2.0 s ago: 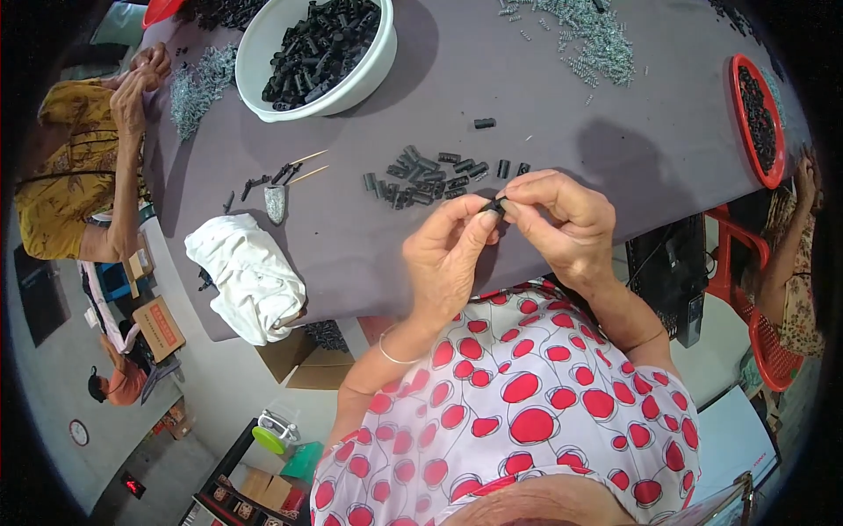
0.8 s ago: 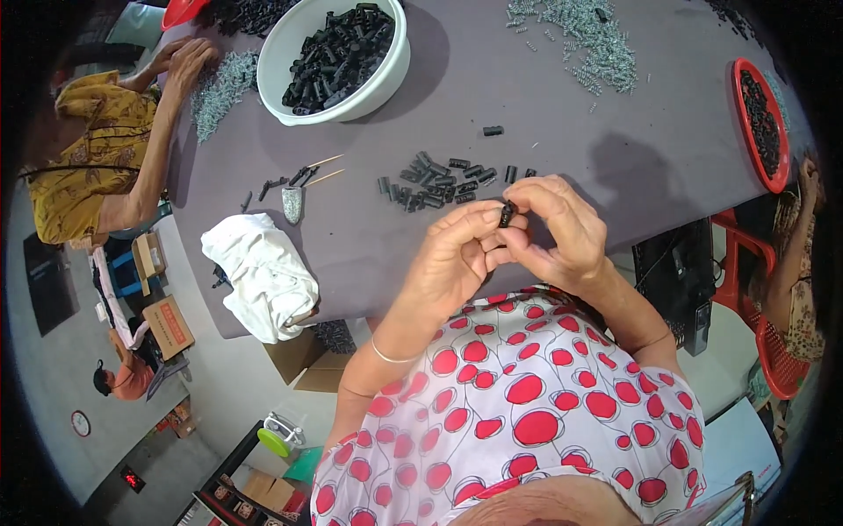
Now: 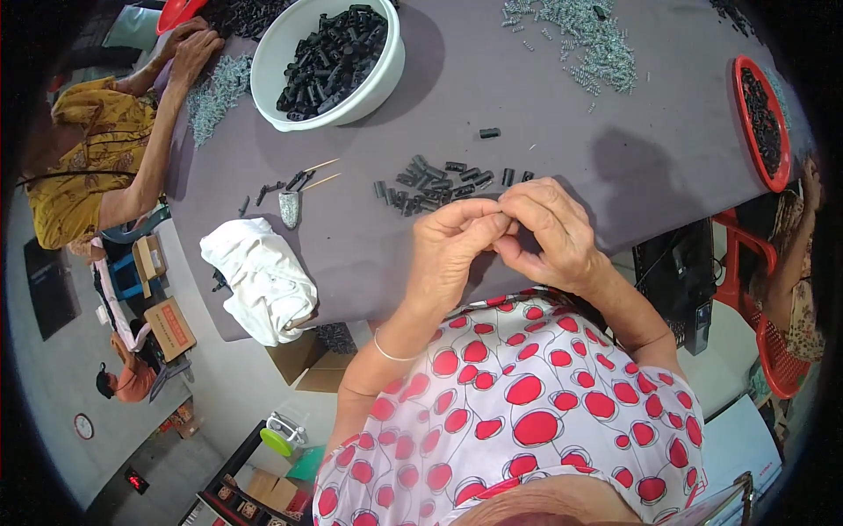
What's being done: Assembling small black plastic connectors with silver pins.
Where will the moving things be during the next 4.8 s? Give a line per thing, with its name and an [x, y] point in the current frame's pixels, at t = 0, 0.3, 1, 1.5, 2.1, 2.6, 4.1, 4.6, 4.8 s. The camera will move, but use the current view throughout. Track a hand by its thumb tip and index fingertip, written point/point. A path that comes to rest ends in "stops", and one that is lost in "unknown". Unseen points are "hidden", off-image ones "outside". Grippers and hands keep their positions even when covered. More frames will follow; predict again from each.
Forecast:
black plastic connector: [511, 224] [508, 216] [515, 213] [518, 214] [348, 103] hidden hidden hidden hidden
black plastic connector: [489, 133] [489, 133] [489, 133] [489, 133] [489, 133] [489, 133] [493, 208] [500, 212] [507, 215]
left hand: [498, 217]/[504, 209] [499, 214]/[504, 210] [479, 209]/[494, 213] [487, 209]/[497, 215] [346, 121]/[335, 110] [447, 225]/[441, 217] [486, 221]/[484, 200] [486, 217]/[495, 202] [490, 216]/[503, 206]
right hand: [503, 226]/[511, 202] [504, 229]/[509, 196] [516, 224]/[521, 195] [511, 221]/[528, 209] [545, 170]/[544, 154] [502, 189]/[503, 186] [520, 211]/[519, 199] [524, 214]/[517, 197] [521, 221]/[513, 201]

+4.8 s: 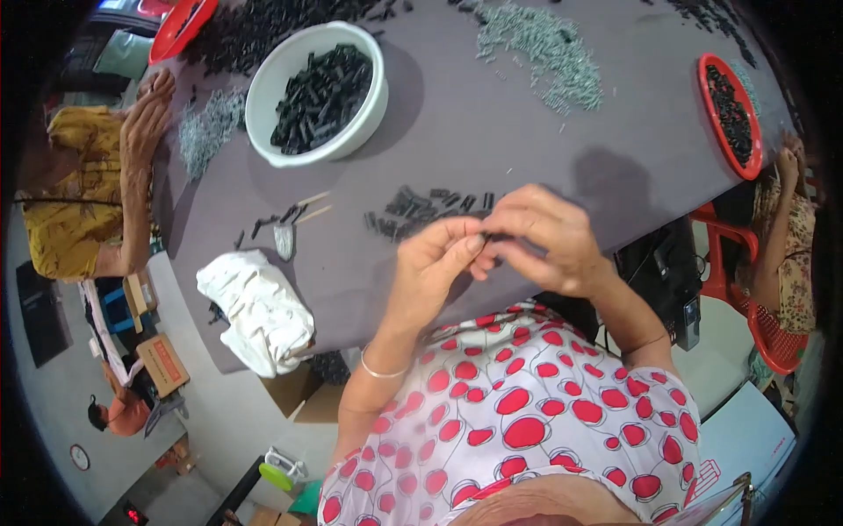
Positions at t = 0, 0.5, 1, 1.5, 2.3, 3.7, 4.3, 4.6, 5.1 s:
black plastic connector: [489, 238] [479, 252] [485, 256] [492, 263] [490, 263] [481, 253] [487, 261] [485, 255] [477, 253]
handful of black plastic pieces: hidden hidden hidden hidden [385, 11] [485, 143] [490, 153] stops
small black plastic piece: hidden hidden hidden hidden hidden hidden hidden [454, 93] [540, 197]
left hand: [473, 241]/[484, 230] [465, 253]/[478, 246] [471, 260]/[483, 251] [479, 267]/[493, 259] [477, 266]/[491, 259] [467, 257]/[477, 247] [472, 265]/[485, 253] [471, 258]/[483, 249] [465, 257]/[475, 251]
right hand: [502, 243]/[494, 224] [501, 229]/[495, 194] [482, 76]/[489, 31] outside [349, 45]/[357, 20] [519, 195]/[494, 175] [440, 104]/[438, 98] [460, 101]/[455, 90] [548, 198]/[553, 190]

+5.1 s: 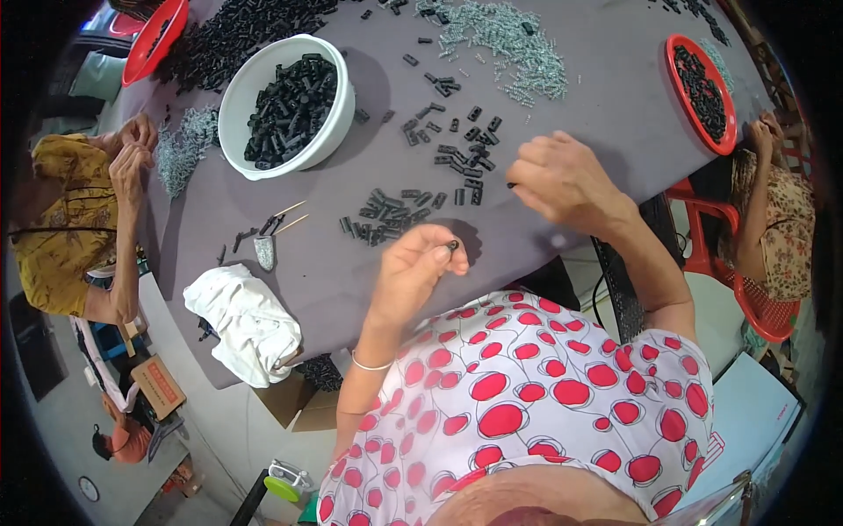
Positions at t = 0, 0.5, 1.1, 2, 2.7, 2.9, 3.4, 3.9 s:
black plastic connector: [452, 245] [445, 241] [455, 236] [464, 237] [454, 237] [448, 231] [461, 230] [467, 230]
small black plastic piece: [511, 185] [506, 190] [470, 228] [470, 234] hidden hidden hidden hidden
left hand: [440, 250]/[450, 243] [434, 249]/[443, 237] [444, 245]/[453, 231] [453, 245]/[461, 236] [451, 241]/[455, 235] [443, 237]/[450, 233] [444, 239]/[459, 228] [452, 229]/[463, 225]
right hand: [519, 185]/[523, 177] [521, 194]/[517, 185] [486, 229]/[482, 217] [484, 229]/[479, 221] [473, 229]/[471, 227] [468, 231]/[462, 224] [469, 239]/[462, 211] [466, 239]/[463, 211]

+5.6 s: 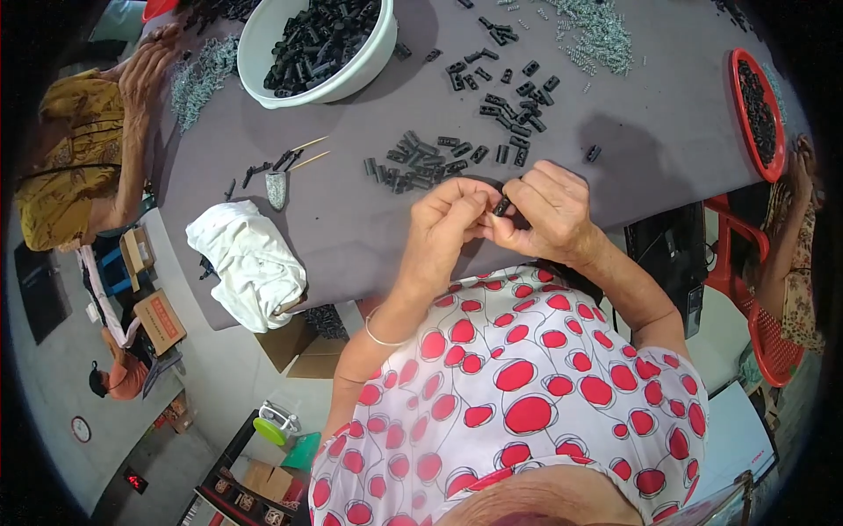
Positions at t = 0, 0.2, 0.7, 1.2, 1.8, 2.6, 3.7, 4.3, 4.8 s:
black plastic connector: [502, 206] [500, 202] [490, 201] [382, 103] hidden hidden hidden hidden hidden
black plastic connector shell: [593, 154] [593, 154] [593, 154] [568, 151] [550, 142] stops
black plastic connector: hidden hidden hidden hidden hidden [542, 99] [512, 216] [493, 201] [504, 197]
left hand: [473, 191]/[491, 195] [471, 193]/[490, 194] [482, 205]/[483, 199] [379, 119]/[366, 107] [444, 178]/[443, 164] [450, 193]/[444, 178] [500, 215]/[508, 205] [483, 208]/[488, 200] [495, 204]/[498, 195]
right hand: [501, 210]/[520, 202] [501, 207]/[516, 198] [538, 196]/[542, 166] [563, 155]/[573, 148] [571, 128]/[573, 118] [552, 112]/[554, 96] [526, 217]/[526, 203] [593, 97]/[601, 92] [585, 98]/[591, 91]

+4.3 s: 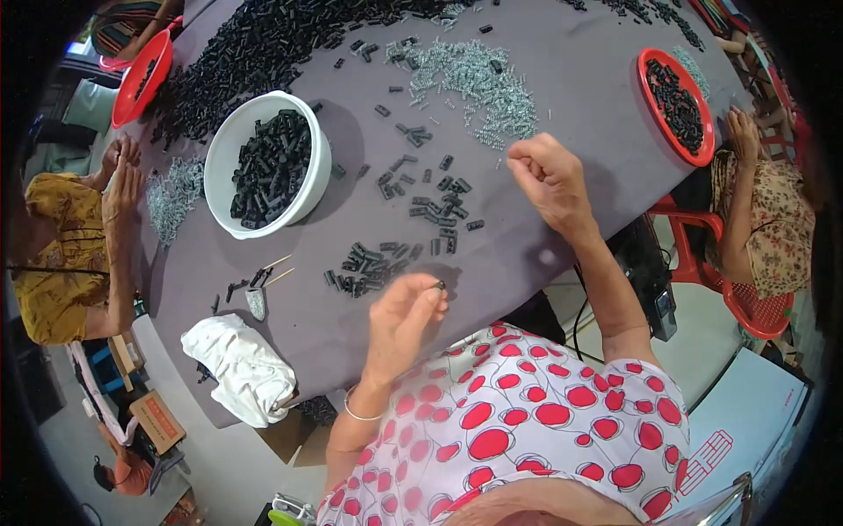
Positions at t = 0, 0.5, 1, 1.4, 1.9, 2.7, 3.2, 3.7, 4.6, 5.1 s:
black plastic connector: [440, 285] [449, 280] [435, 268] [436, 278] [439, 293] [415, 278] [415, 277] [427, 266] [439, 267] [443, 268]
small silver pin: hidden hidden [488, 214] [444, 275] hidden hidden hidden hidden hidden hidden
left hand: [432, 293]/[436, 284] [442, 288]/[444, 278] [428, 278]/[435, 269] [426, 287]/[435, 277] [431, 299]/[441, 290] [407, 284]/[415, 273] [408, 283]/[417, 271] [418, 276]/[425, 265] [432, 280]/[438, 268] [436, 281]/[438, 271]
right hand: [511, 166]/[516, 160] [506, 168]/[510, 160] [490, 213]/[488, 206] [450, 271]/[447, 265] [467, 295]/[452, 280] [436, 225]/[433, 215] [440, 235]/[428, 225] [447, 240]/[443, 227] [451, 263]/[448, 253] [454, 266]/[451, 257]

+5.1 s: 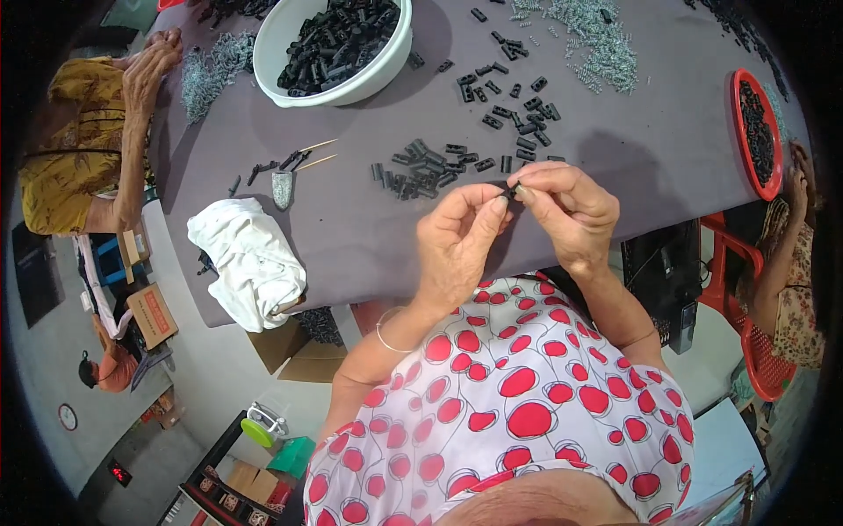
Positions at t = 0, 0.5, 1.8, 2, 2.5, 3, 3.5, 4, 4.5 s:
right hand: [522, 194]/[523, 182] [515, 191]/[516, 181] [513, 190]/[515, 179] [511, 197]/[515, 178] [502, 210]/[513, 178] [506, 214]/[513, 184] [507, 215]/[517, 185] [504, 218]/[514, 190] [498, 217]/[507, 186]

